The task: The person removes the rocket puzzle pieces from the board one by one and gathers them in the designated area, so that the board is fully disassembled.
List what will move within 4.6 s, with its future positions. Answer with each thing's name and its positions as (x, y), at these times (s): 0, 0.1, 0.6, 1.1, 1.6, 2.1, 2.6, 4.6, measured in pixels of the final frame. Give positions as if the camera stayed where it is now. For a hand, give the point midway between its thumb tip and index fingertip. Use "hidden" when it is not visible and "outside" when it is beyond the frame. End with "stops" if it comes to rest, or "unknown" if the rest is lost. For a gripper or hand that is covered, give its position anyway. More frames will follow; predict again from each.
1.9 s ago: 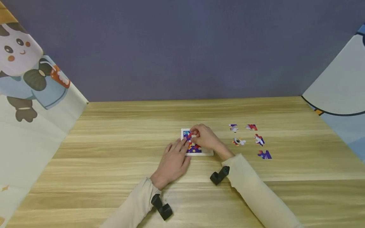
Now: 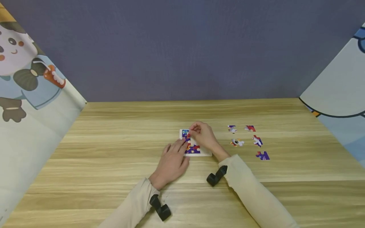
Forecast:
puzzle piece with blue planet: (186, 133) (186, 133) (190, 132) (196, 131) (204, 130) (212, 128) (213, 134) (212, 134)
right hand: (191, 132) (191, 132) (195, 131) (201, 129) (209, 127) (217, 126) (218, 132) (219, 132)

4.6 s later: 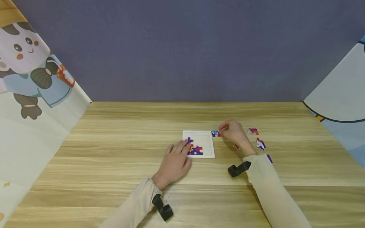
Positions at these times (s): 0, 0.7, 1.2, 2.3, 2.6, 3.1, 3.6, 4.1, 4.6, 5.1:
right hand: (223, 132) (216, 131) (205, 137) (193, 144) (193, 144) (193, 144) (194, 142) stops

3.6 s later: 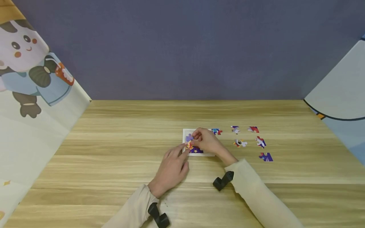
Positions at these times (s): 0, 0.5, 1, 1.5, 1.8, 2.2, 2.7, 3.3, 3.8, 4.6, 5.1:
purple puzzle piece with orange flame: (189, 140) (189, 140) (189, 140) (191, 140) (195, 141) (203, 142) (214, 143) (218, 144) stops
right hand: (193, 141) (193, 139) (193, 139) (195, 139) (199, 139) (208, 141) (218, 141) (224, 142) stops

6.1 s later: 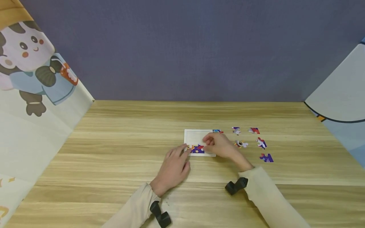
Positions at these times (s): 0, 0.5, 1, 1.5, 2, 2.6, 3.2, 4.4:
purple and red puzzle piece with star: (199, 149) (199, 149) (199, 149) (199, 149) (198, 149) (199, 148) (200, 148) (214, 150)
right hand: (205, 146) (202, 152) (201, 151) (202, 151) (201, 150) (200, 145) (201, 144) (216, 146)

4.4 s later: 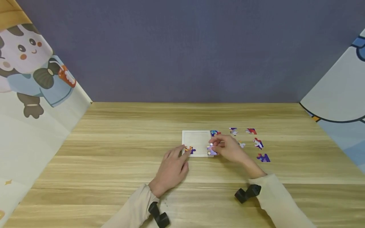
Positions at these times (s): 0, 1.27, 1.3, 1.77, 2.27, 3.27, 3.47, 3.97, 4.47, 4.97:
purple and red puzzle piece with star: (212, 151) (232, 155) (233, 155) (238, 158) (242, 160) stops
right hand: (213, 147) (233, 151) (234, 151) (238, 154) (242, 156) (245, 157) (245, 156) (244, 156) (238, 152) (229, 150)

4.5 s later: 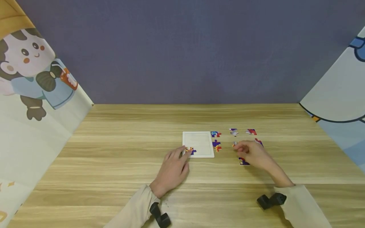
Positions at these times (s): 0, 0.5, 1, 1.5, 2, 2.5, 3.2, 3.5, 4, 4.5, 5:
right hand: (238, 153) (229, 150) (221, 150) (215, 149) (211, 149) (204, 150) (197, 151) (194, 152) (193, 154) stops

